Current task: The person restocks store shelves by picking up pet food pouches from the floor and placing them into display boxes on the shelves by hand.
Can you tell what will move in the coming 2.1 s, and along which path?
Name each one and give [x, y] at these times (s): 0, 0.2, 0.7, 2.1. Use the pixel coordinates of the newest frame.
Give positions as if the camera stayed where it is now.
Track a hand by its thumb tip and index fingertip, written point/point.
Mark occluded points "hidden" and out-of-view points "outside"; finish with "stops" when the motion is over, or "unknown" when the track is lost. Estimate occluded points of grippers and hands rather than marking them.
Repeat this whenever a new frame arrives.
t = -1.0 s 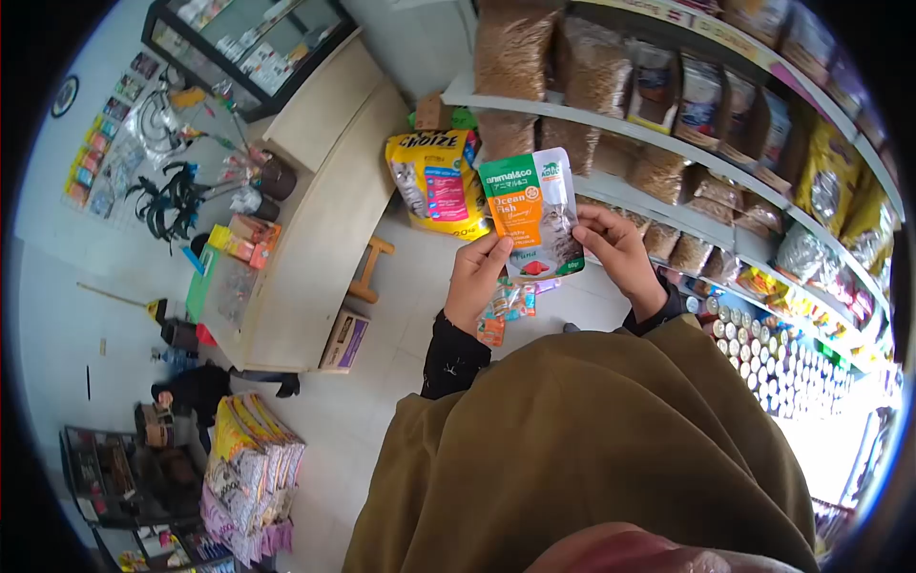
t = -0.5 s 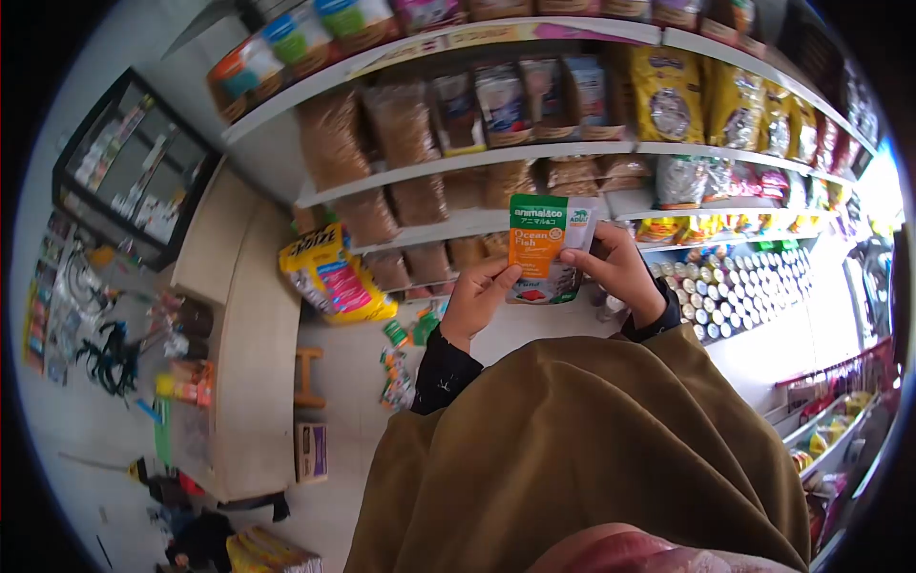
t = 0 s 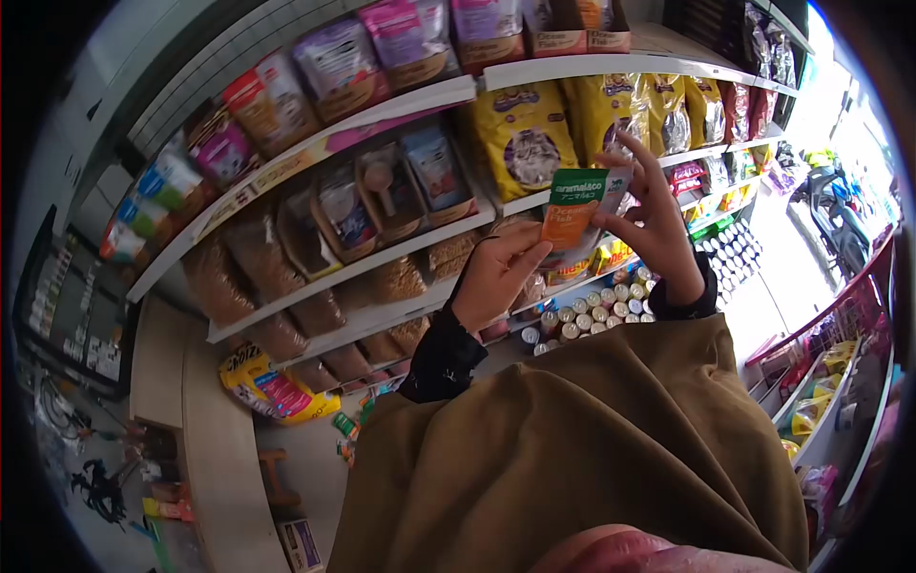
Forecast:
green and orange cat food pouch: [581, 213] [597, 180] outside [592, 2]
left hand: [545, 250]/[558, 235] [575, 208]/[581, 194] [620, 85]/[620, 50] [599, 61]/[605, 36]
right hand: [598, 220]/[598, 170] [624, 172]/[615, 126] outside [597, 35]/[589, 24]

